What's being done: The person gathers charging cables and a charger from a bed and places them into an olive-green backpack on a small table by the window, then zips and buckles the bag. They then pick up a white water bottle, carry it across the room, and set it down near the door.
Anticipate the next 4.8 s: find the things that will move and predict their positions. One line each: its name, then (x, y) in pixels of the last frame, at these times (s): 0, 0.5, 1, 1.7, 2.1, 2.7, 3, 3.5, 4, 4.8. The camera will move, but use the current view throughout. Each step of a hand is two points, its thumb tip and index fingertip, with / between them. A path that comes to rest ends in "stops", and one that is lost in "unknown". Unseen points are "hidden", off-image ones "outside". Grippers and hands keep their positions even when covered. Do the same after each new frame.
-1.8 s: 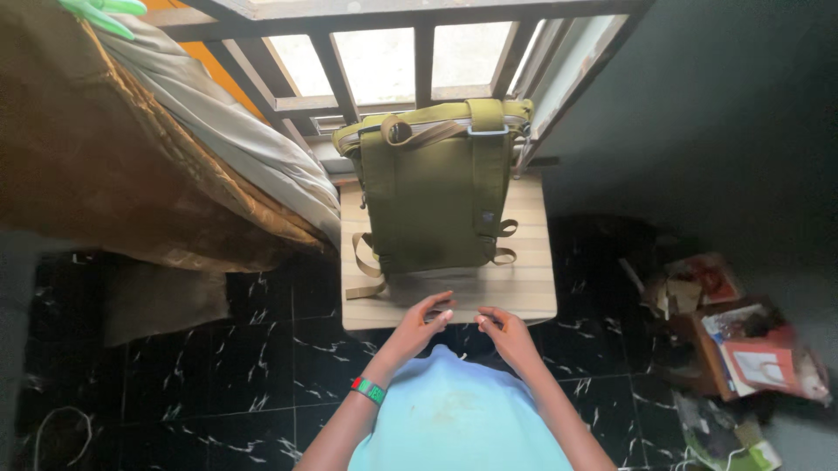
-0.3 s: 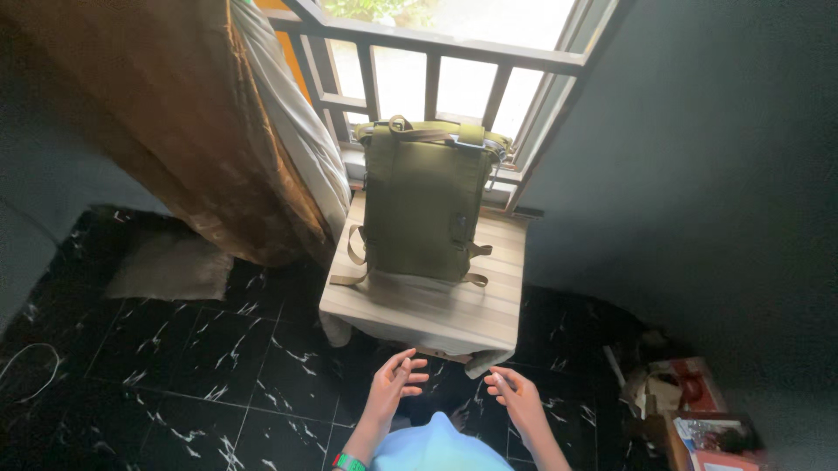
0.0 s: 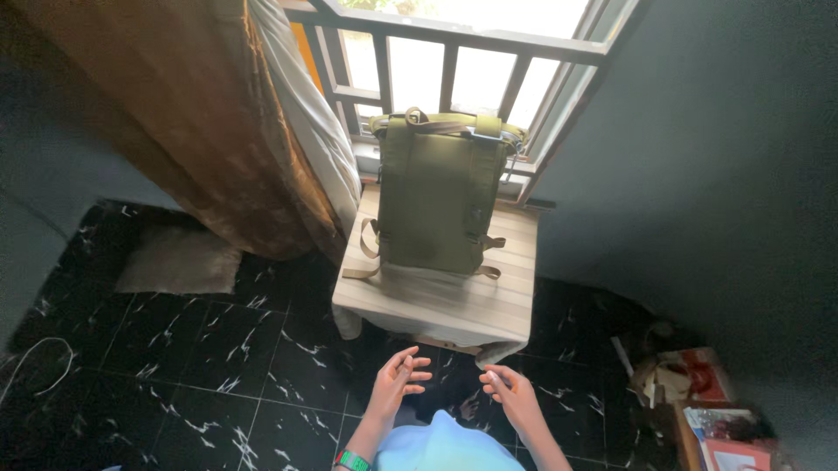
olive-green backpack: (439, 196) (439, 196) (439, 196) (439, 196) (439, 196) (440, 187) (442, 194) (443, 206) (438, 237) (429, 240)
left hand: (409, 358)/(416, 349) (385, 354)/(377, 334) (350, 339)/(338, 320) (382, 312)/(387, 301) (380, 313)/(381, 302) (389, 172)/(379, 156) (401, 190)/(392, 196) (391, 231)/(385, 236) (354, 230)/(349, 215) (358, 236)/(334, 208)
right hand: (490, 372)/(483, 368) (462, 364)/(458, 358) (434, 361)/(433, 353) (486, 191)/(500, 172) (487, 167)/(502, 150) (482, 219)/(482, 220) (477, 223)/(480, 229) (477, 251)/(480, 254) (508, 290)/(506, 285) (544, 251)/(552, 237)

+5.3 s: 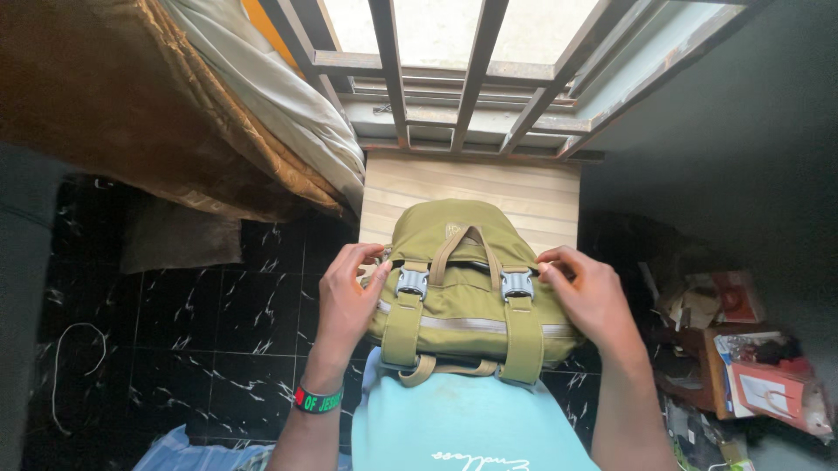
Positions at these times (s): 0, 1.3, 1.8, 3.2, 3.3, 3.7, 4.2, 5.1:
olive-green backpack: (467, 285) (462, 295) (462, 283) (501, 245) (497, 244) (502, 241) (497, 236) (494, 239)
left hand: (389, 264)/(383, 248) (377, 327)/(362, 328) (371, 282)/(361, 288) (422, 216)/(411, 202) (430, 234)/(417, 208) (417, 234)/(411, 213) (416, 235)/(413, 215) (382, 249)/(352, 234)
right hand: (542, 265)/(540, 258) (478, 195)/(474, 211) (503, 191)/(489, 201) (586, 258)/(592, 258) (590, 253)/(604, 245) (444, 223)/(443, 200) (433, 231)/(425, 206) (435, 222)/(439, 192)

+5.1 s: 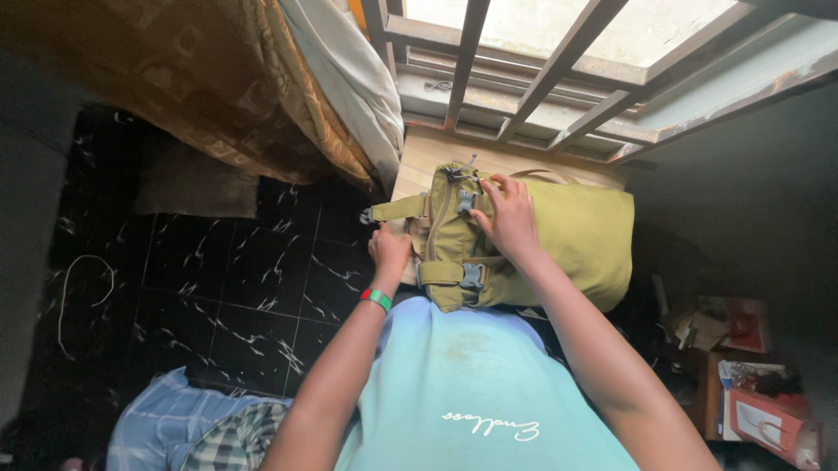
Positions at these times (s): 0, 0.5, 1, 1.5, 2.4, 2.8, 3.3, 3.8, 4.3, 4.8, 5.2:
black charger with coiled cable: hidden hidden hidden hidden (480, 272) (480, 272) (482, 251) (483, 251) (473, 259) (436, 253) (405, 274)
left hand: (410, 231)/(382, 211) (462, 295)/(460, 266) (445, 291)/(450, 264) (437, 278)/(427, 258) (473, 264)/(464, 256) (421, 240)/(408, 233) (481, 247)/(472, 230) (493, 244)/(491, 245) (468, 243)/(471, 251) (397, 245)/(401, 254) (392, 260)/(383, 258)
right hand: (474, 213)/(484, 183) (473, 297)/(471, 270) (462, 295)/(466, 270) (479, 292)/(485, 268) (503, 297)/(518, 280) (502, 296)/(517, 280) (501, 295)/(516, 279) (508, 285)/(508, 272) (489, 264)/(498, 266) (496, 261)/(506, 259) (434, 263)/(454, 213)

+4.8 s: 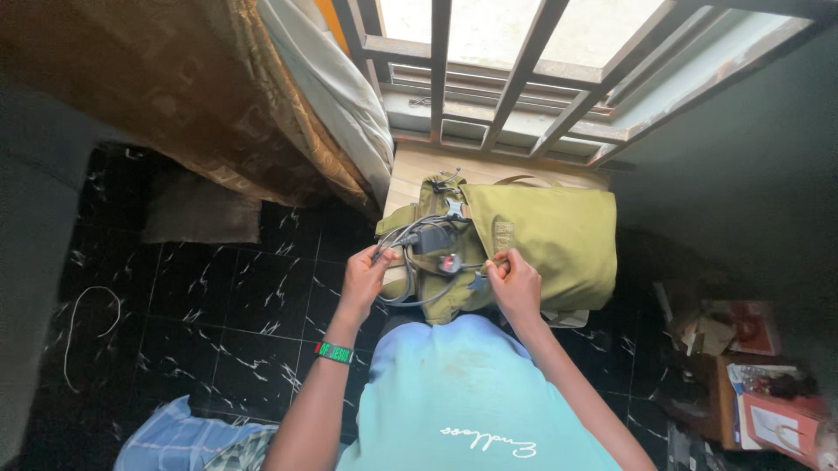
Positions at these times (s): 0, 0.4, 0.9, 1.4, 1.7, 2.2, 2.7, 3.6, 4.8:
black charger with coiled cable: (426, 251) (393, 257) (329, 298) (423, 272) (513, 306) (638, 390) outside outside outside
left hand: (391, 250)/(396, 259) (382, 256)/(374, 256) (332, 273)/(319, 249) (351, 236)/(404, 231) (444, 278)/(474, 279) (576, 311)/(600, 324) (723, 432)/(734, 449) outside outside
right hand: (488, 263)/(498, 261) (426, 264)/(442, 214) (372, 299)/(354, 257) (433, 289)/(432, 255) (519, 325)/(519, 297) (621, 413)/(625, 395) outside outside outside

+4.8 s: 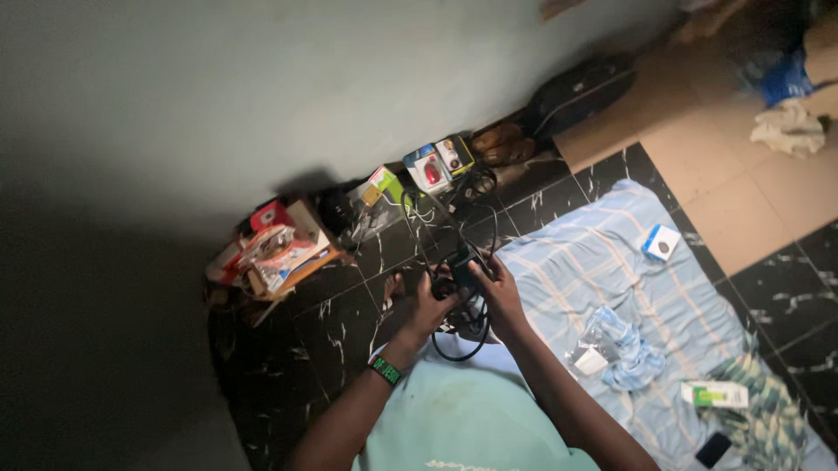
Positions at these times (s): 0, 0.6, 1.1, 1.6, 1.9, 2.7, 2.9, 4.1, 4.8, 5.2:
black charger with coiled cable: (461, 279) (459, 244) (461, 236) (471, 213) (466, 211) (463, 205) (463, 206) hidden hidden hidden
left hand: (461, 293)/(448, 270) (455, 254)/(443, 220) (456, 236)/(447, 214) (467, 214)/(463, 190) (466, 217)/(459, 195) (460, 214)/(451, 191) (457, 214)/(452, 200) (503, 190)/(527, 221) (489, 349)/(478, 387) outside
right hand: (471, 266)/(470, 252) (464, 239)/(471, 227) (471, 229)/(480, 226) (483, 206)/(483, 206) (480, 199)/(477, 201) (461, 187)/(469, 187) (469, 192)/(481, 199) (586, 303)/(565, 263) outside/(462, 445) outside

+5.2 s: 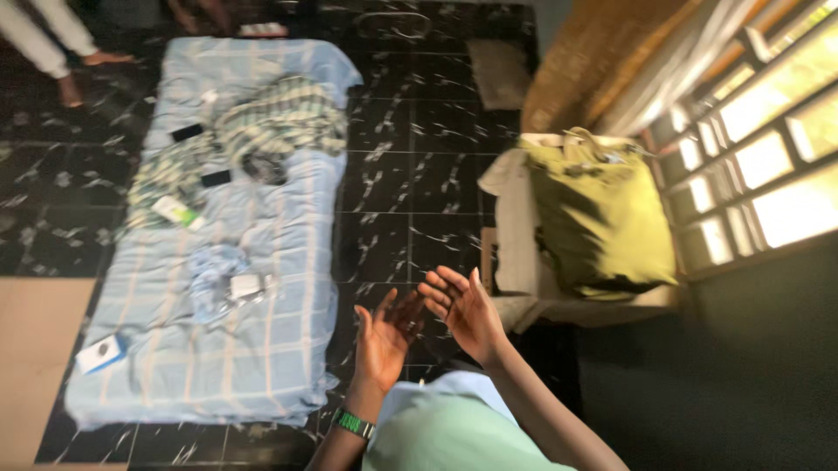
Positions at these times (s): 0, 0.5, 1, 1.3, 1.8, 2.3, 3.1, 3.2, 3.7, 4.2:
olive-green backpack: (600, 216) (600, 216) (600, 216) (600, 216) (600, 216) (600, 216) (624, 228) stops
left hand: (355, 307)/(394, 290) (440, 244)/(478, 242) (459, 169)/(492, 181) (471, 143)/(501, 163) (523, 139)/(550, 162) (565, 143)/(581, 164) (596, 205)/(601, 212) (594, 209)/(599, 215) (600, 219)/(604, 223) (608, 227)/(617, 227)
right hand: (478, 271)/(438, 270) (564, 260)/(526, 251) (561, 207)/(530, 197) (553, 193)/(527, 180) (615, 210)/(589, 195) (644, 219)/(619, 204) (612, 187)/(611, 201) (612, 187)/(612, 201) (624, 185)/(621, 195) (628, 192)/(624, 201)

